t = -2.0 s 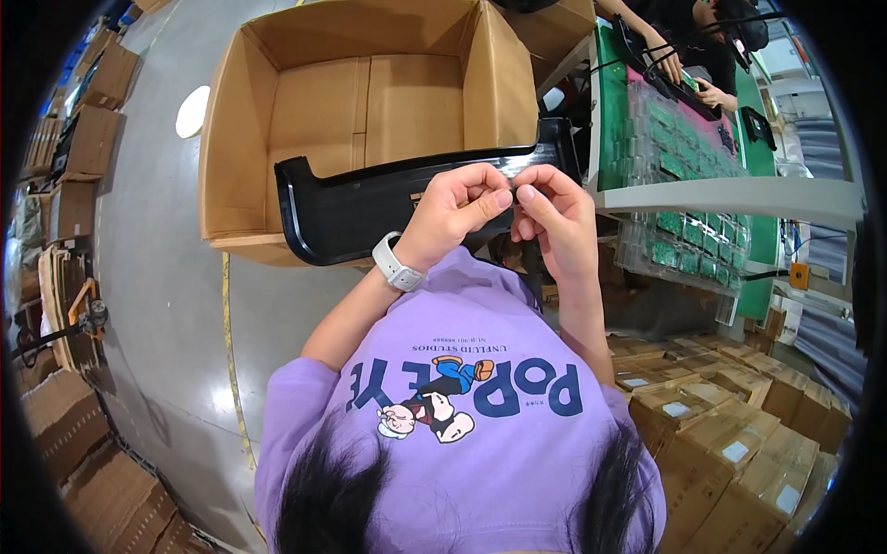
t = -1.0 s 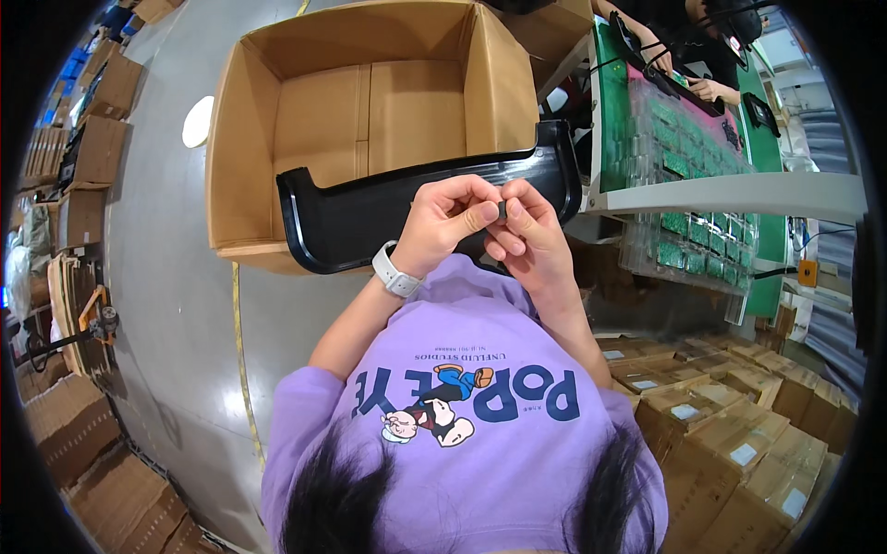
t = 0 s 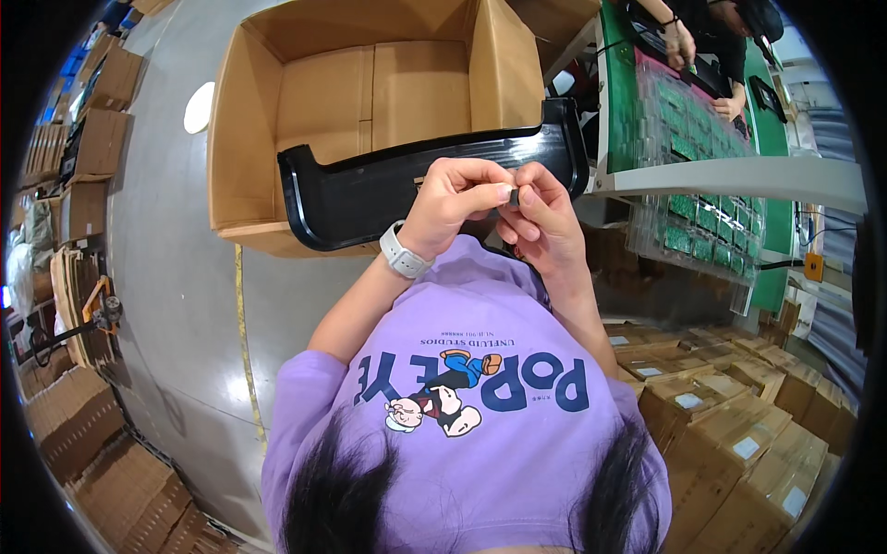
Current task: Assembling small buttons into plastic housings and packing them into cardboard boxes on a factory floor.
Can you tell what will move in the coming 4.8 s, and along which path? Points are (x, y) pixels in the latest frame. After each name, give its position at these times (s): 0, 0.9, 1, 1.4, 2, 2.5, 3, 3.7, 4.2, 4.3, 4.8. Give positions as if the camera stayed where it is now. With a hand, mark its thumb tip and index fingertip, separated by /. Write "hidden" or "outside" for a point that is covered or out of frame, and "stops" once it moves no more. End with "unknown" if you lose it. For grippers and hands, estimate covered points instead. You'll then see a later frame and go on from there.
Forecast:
small black adhesive button pad: (514, 197) (511, 166) (522, 160) (513, 152) (474, 185) (479, 173) (471, 183) stops
small yellow backing paper: hidden (497, 168) (485, 161) (466, 174) (439, 193) hidden hidden hidden hidden hidden hidden
left hand: (506, 190)/(514, 194) (491, 169)/(485, 171) (477, 160)/(469, 164) (480, 162)/(471, 178) (476, 195)/(465, 197) (422, 192)/(414, 200) (414, 205)/(407, 210) (415, 205)/(407, 209) unknown
right hand: (532, 190)/(524, 182) (526, 167)/(518, 170) (541, 162)/(533, 167) (523, 169)/(531, 165) (488, 187)/(490, 179) (491, 167)/(493, 169) (478, 176)/(480, 177) (476, 177)/(479, 175) (473, 175)/(483, 176) (470, 174)/(483, 176) (484, 195)/(494, 186)

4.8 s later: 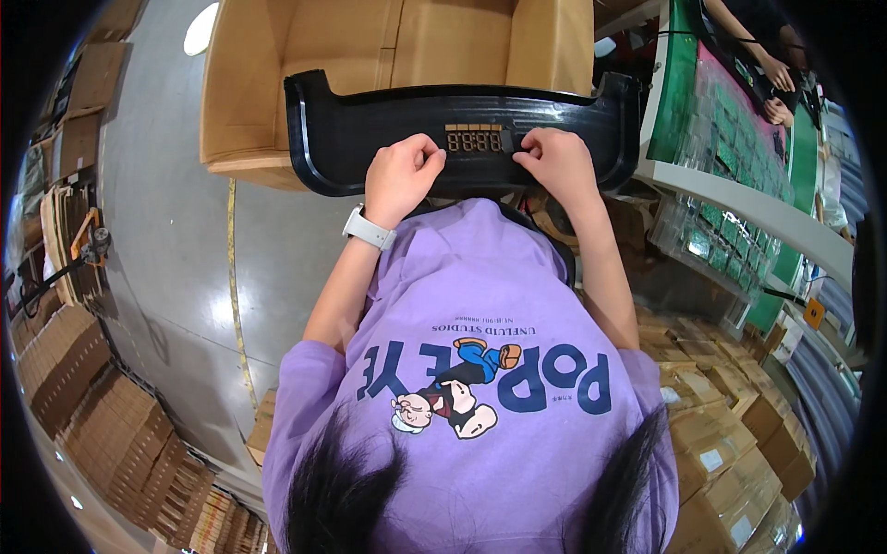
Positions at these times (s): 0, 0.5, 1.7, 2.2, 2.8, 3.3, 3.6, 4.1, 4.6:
black plastic housing panel: (466, 137) (466, 137) (466, 137) (473, 121) outside outside outside outside outside
empty open cardboard box: (398, 55) (398, 55) (398, 55) (398, 55) (398, 55) (398, 55) (392, 45) (379, 50) (195, 224)
left hand: (441, 154)/(433, 160) (442, 153)/(433, 161) (441, 156)/(432, 164) (440, 141)/(430, 148) (500, 153)/(484, 163) (435, 170)/(431, 187) (452, 175)/(427, 170) (407, 189)/(402, 183) (313, 311)/(295, 316)
right hand: (519, 154)/(531, 146) (512, 150)/(516, 151) (515, 171)/(522, 170) (524, 193)/(522, 167) (631, 112)/(649, 116) outside outside (520, 139)/(527, 121) (340, 184)/(325, 154)

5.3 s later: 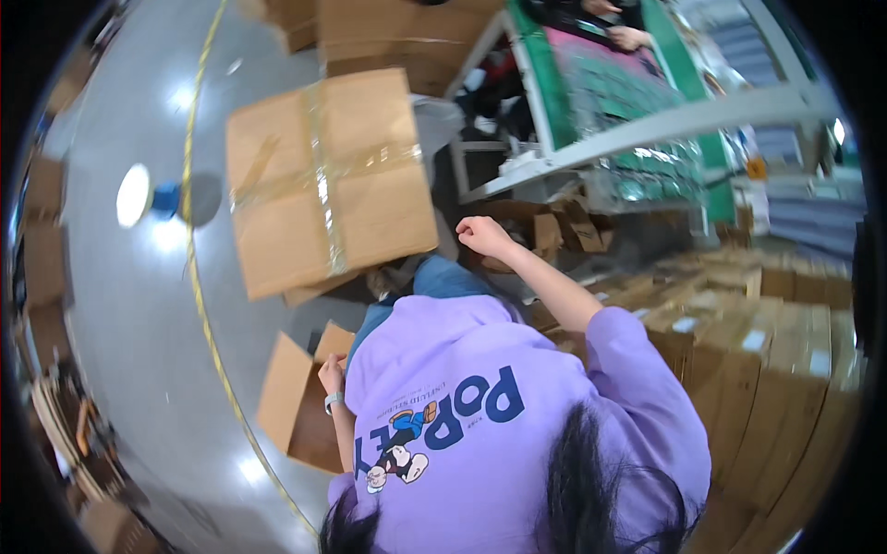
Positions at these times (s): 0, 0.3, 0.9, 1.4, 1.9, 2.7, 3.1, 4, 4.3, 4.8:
empty open cardboard box: (312, 402) (385, 383) stops
black utility knife: hidden hidden hidden hidden hidden (376, 144) (362, 107) (350, 186) (358, 264) (377, 192)
left hand: (333, 351)/(343, 355) (330, 282)/(335, 289) (388, 263)/(387, 269) (367, 269)/(371, 274) (339, 318)/(341, 326) (365, 394)/(371, 395) (292, 410)/(301, 410) (243, 355)/(252, 363) (256, 248)/(260, 250) (324, 215)/(334, 200)
right hand: (462, 237)/(460, 232) (508, 267)/(505, 266) (581, 192)/(580, 188) unknown

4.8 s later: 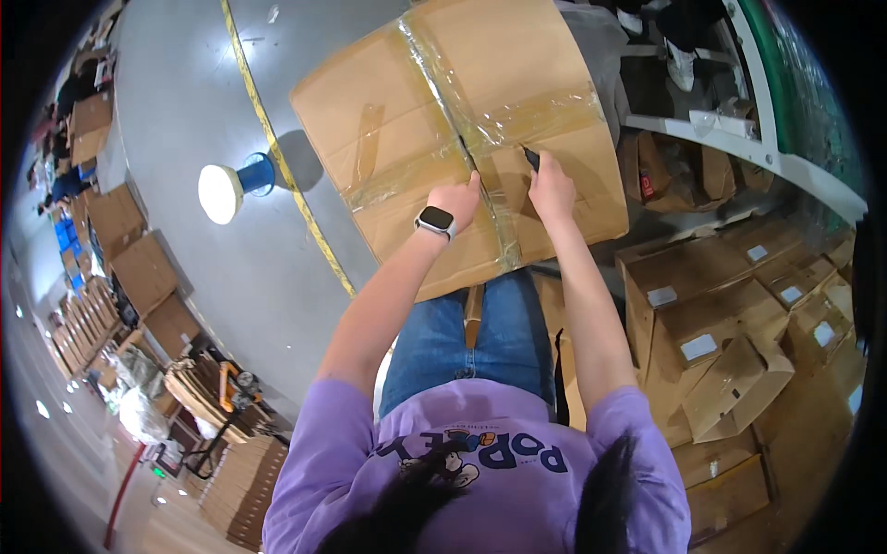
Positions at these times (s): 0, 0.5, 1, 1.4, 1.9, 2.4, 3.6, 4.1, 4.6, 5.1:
taped cardboard box of housings: (460, 145) (458, 147) (461, 149) (449, 159) (456, 161) (470, 166) (483, 164) (453, 169) (496, 175) (487, 164)
black utility knife: (532, 159) (528, 154) (530, 145) (552, 173) (526, 286) (501, 262) (594, 50) (673, 80) (748, 127) (685, 228)
left hand: (466, 200)/(473, 173) (454, 187)/(460, 183) (380, 244)/(390, 229) (295, 301)/(296, 283) (398, 238)/(400, 249) (502, 191)/(480, 210) (514, 198)/(497, 228) (578, 235)/(562, 255) (711, 252)/(698, 241) (461, 190)/(453, 177)
right hand: (532, 167)/(542, 158) (530, 161)/(540, 152) (527, 150)/(539, 146) (535, 181)/(547, 184) (522, 283)/(520, 283) (498, 262)/(500, 266) (597, 61)/(596, 42) outside (739, 133)/(749, 110) (683, 235)/(691, 223)

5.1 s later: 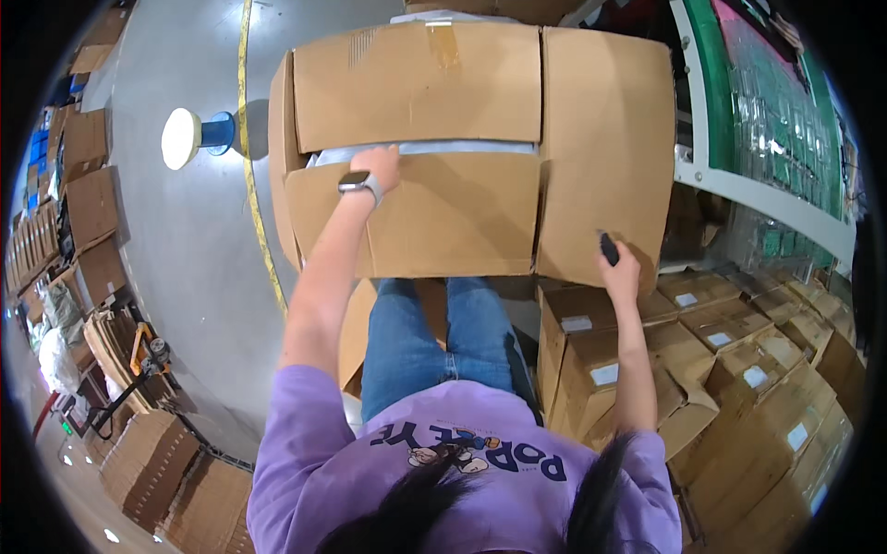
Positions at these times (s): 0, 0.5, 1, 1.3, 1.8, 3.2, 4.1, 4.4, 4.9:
taped cardboard box of housings: (423, 152) (404, 213) (428, 186) (431, 174) (408, 192) (381, 195) (386, 156) stops
black utility knife: (608, 249) (587, 332) (545, 292) (589, 269) (527, 308) (452, 67) (592, 265) (690, 147) hidden
left hand: (391, 168)/(389, 157) (421, 396)/(410, 378) (384, 266)/(387, 287) (374, 253)/(381, 268) (341, 289)/(337, 294) (358, 314)/(357, 320) (351, 275)/(352, 281) (388, 273)/(386, 274) (367, 302)/(368, 301)
right hand: (604, 255)/(615, 246) (571, 328)/(573, 332) (540, 282)/(544, 281) (577, 253)/(598, 264) (518, 299)/(536, 307) (446, 77)/(460, 68) (584, 271)/(604, 266) (673, 166)/(690, 160) (725, 111)/(726, 110)

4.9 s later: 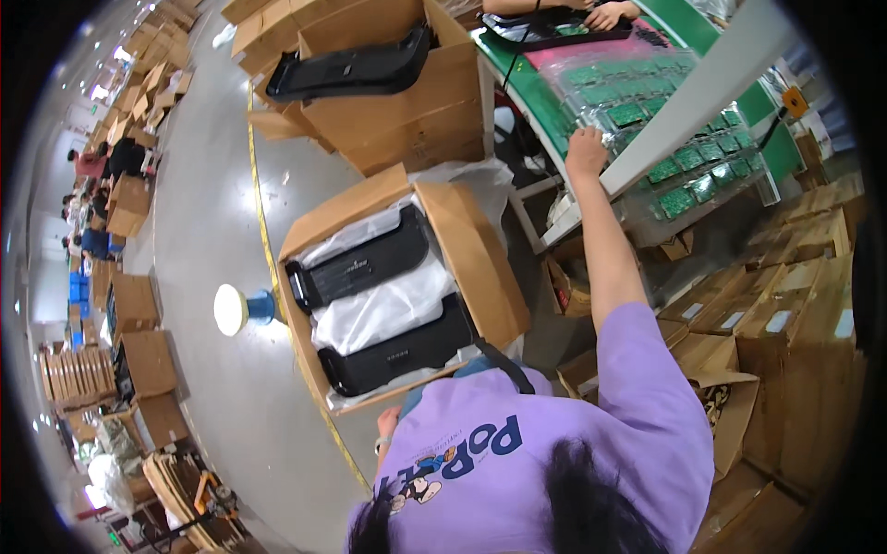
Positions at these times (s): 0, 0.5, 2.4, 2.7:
left hand: (398, 409)/(400, 409) (383, 381)/(386, 384) outside outside
right hand: (580, 139)/(582, 137) (525, 212)/(529, 209) unknown

